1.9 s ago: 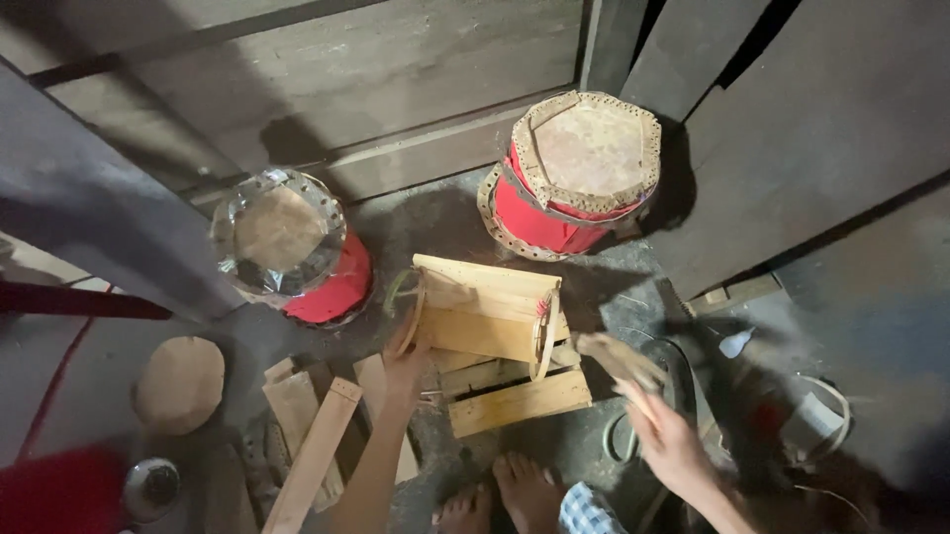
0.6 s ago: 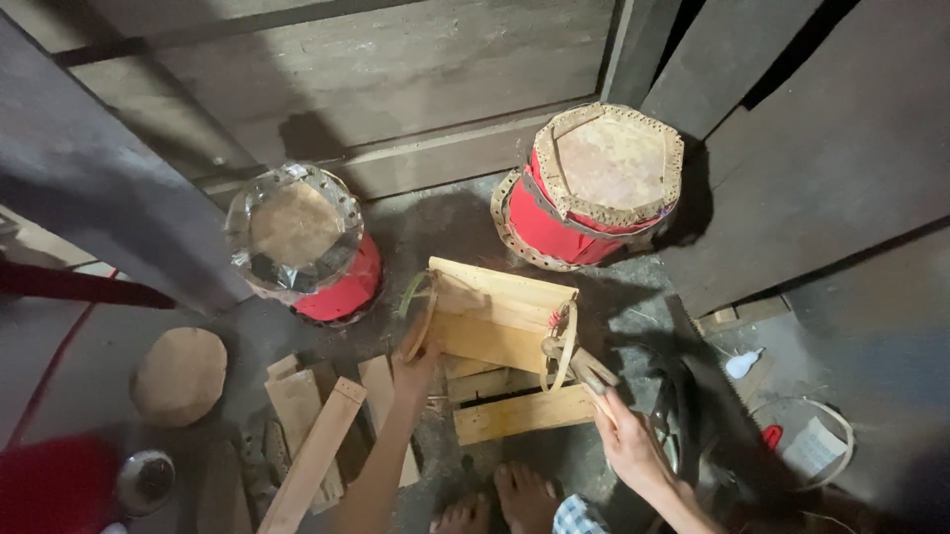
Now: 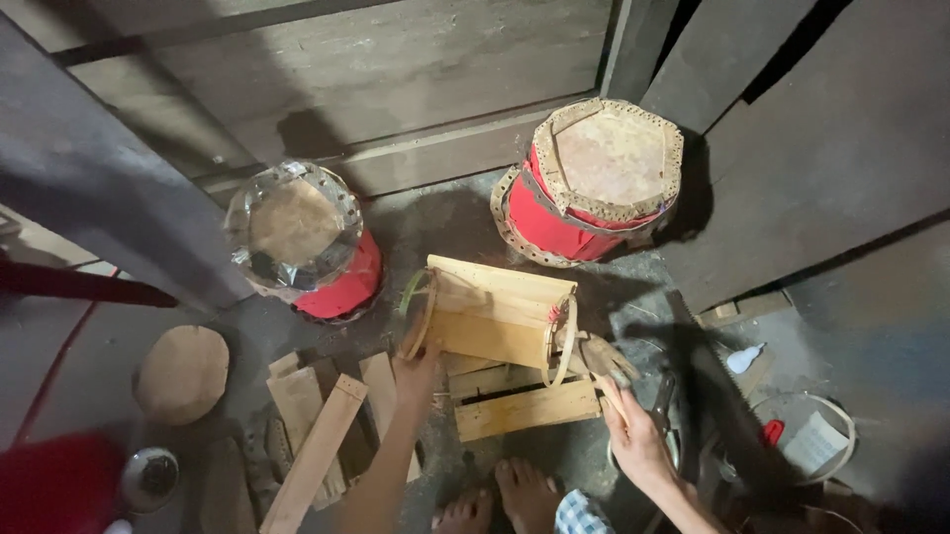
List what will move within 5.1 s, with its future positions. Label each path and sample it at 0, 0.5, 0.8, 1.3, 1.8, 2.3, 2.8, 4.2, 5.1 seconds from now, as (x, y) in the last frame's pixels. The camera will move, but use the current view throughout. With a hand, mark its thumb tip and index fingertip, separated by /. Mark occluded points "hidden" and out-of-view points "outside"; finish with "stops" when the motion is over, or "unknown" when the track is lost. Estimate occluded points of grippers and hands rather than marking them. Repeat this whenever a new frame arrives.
partly built wooden slat drum frame with hoops: (496, 314) (495, 317) (496, 319) (495, 320) (495, 329) (499, 335) (499, 334) (496, 343) (498, 355)
claw hammer with wooden handle: (610, 389) (598, 392) (597, 393) (613, 395) (618, 453) (577, 433) (560, 410) (578, 416) (576, 384)
left hand: (438, 343)/(422, 318) (438, 347)/(423, 323) (440, 352)/(425, 325) (437, 354)/(421, 327) (451, 383)/(426, 359) (461, 388)/(436, 366) (461, 396)/(428, 370) (437, 379)/(432, 362) (448, 396)/(428, 374)
right hand: (609, 413)/(607, 382) (599, 413)/(590, 379) (600, 412)/(597, 394) (611, 417)/(610, 385) (615, 490)/(621, 458) (577, 463)/(575, 440) (566, 445)/(563, 415) (573, 443)/(577, 418) (575, 423)/(583, 389)

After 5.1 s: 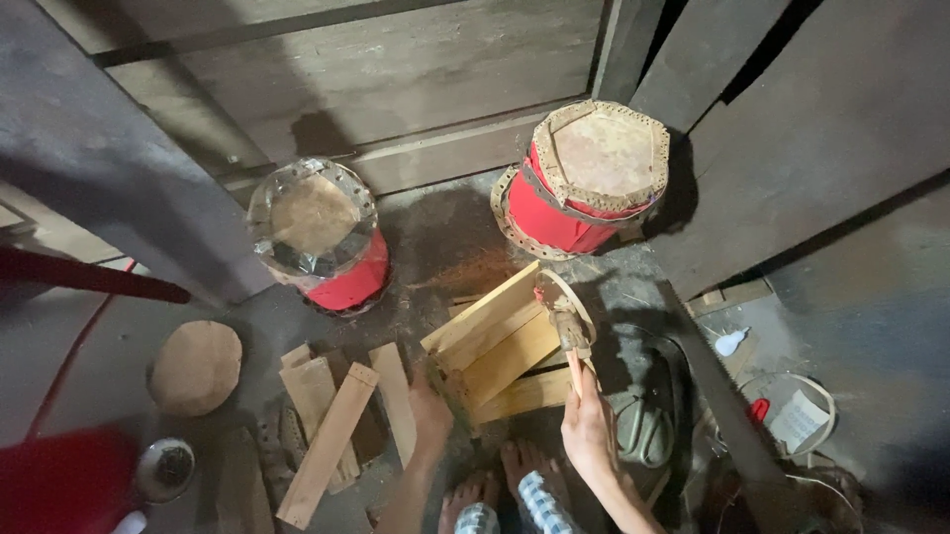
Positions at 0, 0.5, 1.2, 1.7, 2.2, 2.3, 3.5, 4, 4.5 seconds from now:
claw hammer with wooden handle: (574, 360) (575, 360) (578, 359) (580, 359) (574, 354) (573, 355) (582, 356) (592, 360) (651, 468)
right hand: (574, 397)/(580, 365) (574, 394)/(583, 364) (578, 391)/(585, 362) (579, 392)/(585, 363) (575, 386)/(580, 358) (575, 387)/(578, 360) (582, 386)/(585, 354) (591, 396)/(594, 360) (655, 489)/(649, 455)

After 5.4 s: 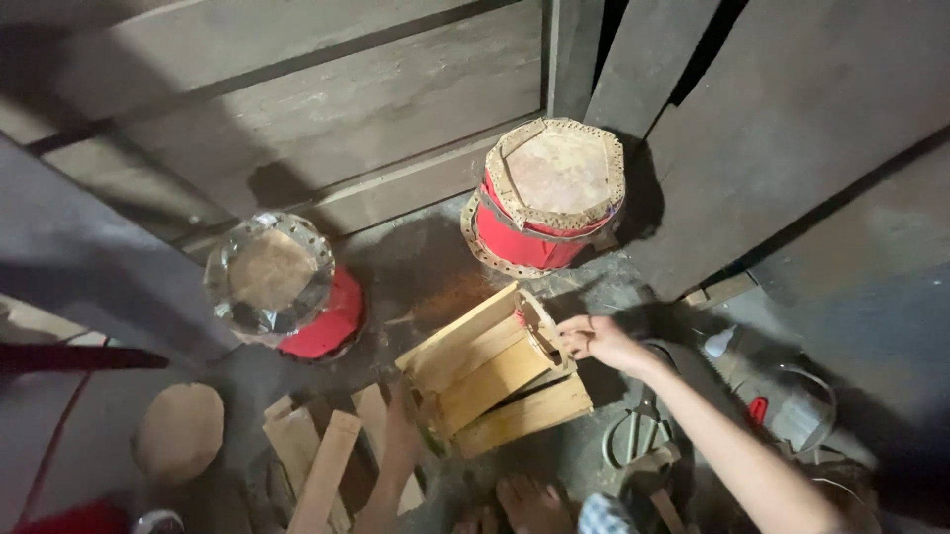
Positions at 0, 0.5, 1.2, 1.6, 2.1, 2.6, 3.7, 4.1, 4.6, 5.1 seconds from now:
partly built wooden slat drum frame with hoops: (478, 360) (477, 357) (471, 335) (474, 337) (478, 337) (479, 333) (478, 332) (478, 334) (475, 334) (471, 336)
left hand: (433, 398)/(414, 369) (433, 394)/(416, 372) (425, 352)/(409, 333) (416, 354)/(400, 331) (419, 339)/(415, 320) (421, 332)/(414, 317) (414, 330)/(410, 317) (413, 332)/(411, 319) (418, 338)/(411, 328) (414, 356)/(406, 348)
right hand: (570, 340)/(557, 334) (544, 350)/(542, 334) (532, 349)/(535, 329) (531, 345)/(532, 333) (531, 341)/(534, 341) (532, 339)/(536, 343) (533, 341)/(533, 339) (532, 340)/(538, 332) (530, 341)/(537, 331) (534, 348)/(531, 327)

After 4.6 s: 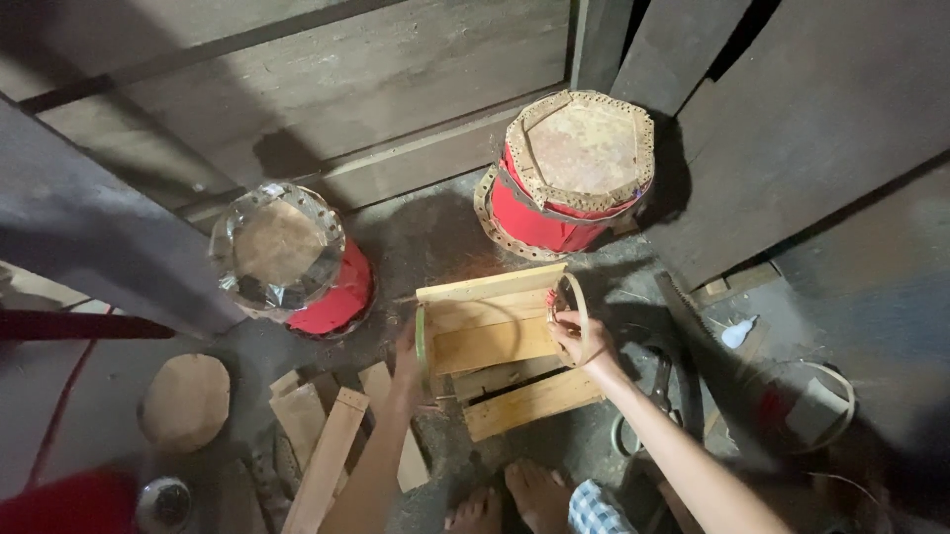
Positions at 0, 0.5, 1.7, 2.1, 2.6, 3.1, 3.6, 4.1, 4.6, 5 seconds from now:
left hand: (432, 325)/(424, 313) (426, 341)/(418, 332) (429, 346)/(426, 350) (405, 369)/(405, 360) (547, 376)/(551, 339) (562, 355)/(561, 345) (560, 355)/(559, 344) (564, 354)/(565, 342) (554, 360)/(556, 347) (565, 362)/(563, 338)
right hand: (549, 329)/(556, 319) (554, 338)/(551, 315) (552, 337)/(555, 306) (552, 338)/(554, 305) (555, 336)/(555, 301) (558, 330)/(556, 304) (558, 328)/(556, 305) (560, 322)/(557, 303) (655, 350)/(651, 330) (731, 520)/(720, 502)

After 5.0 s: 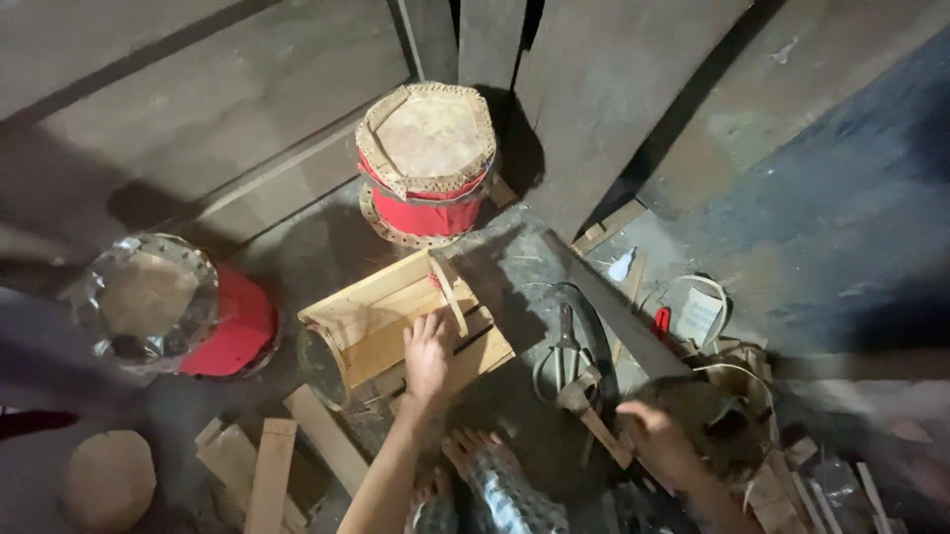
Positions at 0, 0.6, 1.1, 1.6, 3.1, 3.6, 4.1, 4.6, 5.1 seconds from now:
claw hammer with wooden handle: (597, 427) (595, 417) (579, 365) (504, 318) (467, 339) (467, 337) (469, 339) (474, 336) (559, 347)
right hand: (628, 423)/(620, 412) (571, 425)/(571, 401) (588, 393)/(583, 363) (515, 336)/(500, 304) (470, 346)/(473, 364) (471, 346)/(473, 362) (474, 344)/(474, 362) (477, 341)/(476, 360) (557, 363)/(558, 380)

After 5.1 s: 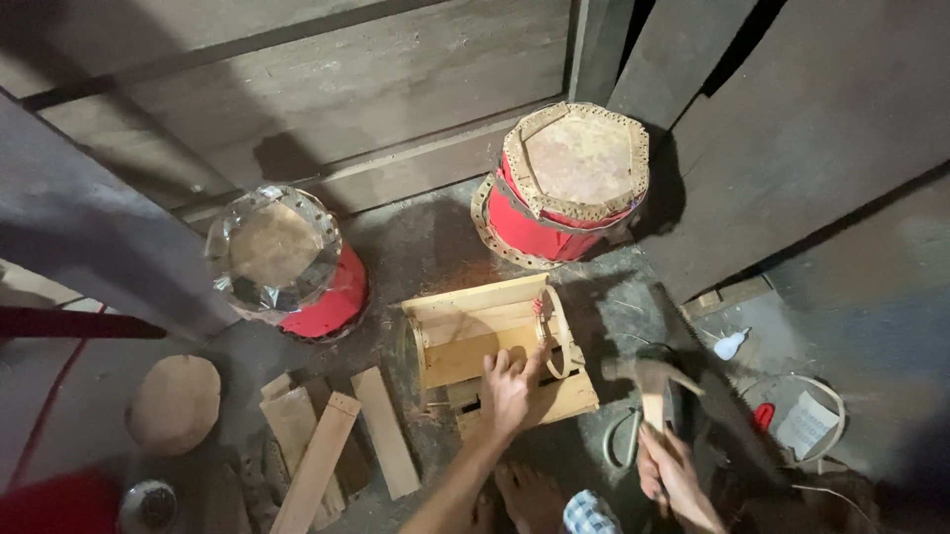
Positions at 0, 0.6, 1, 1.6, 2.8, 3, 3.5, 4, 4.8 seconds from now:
claw hammer with wooden handle: (653, 415) (633, 393) (572, 368) (563, 376) (567, 370) (571, 371) (634, 399) (663, 459) (678, 448)
left hand: (538, 370)/(536, 337) (558, 380)/(546, 339) (543, 367)/(542, 340) (538, 364)/(536, 345) (543, 370)/(539, 352) (543, 370)/(539, 344) (518, 362)/(524, 335) (536, 373)/(543, 340) (533, 407)/(532, 348)
right hand: (645, 430)/(641, 449) (631, 409)/(619, 429) (573, 380)/(561, 390) (564, 385)/(556, 397) (570, 389)/(564, 399) (572, 384)/(567, 398) (626, 415)/(614, 427) (657, 484)/(665, 496) (548, 349)/(552, 331)

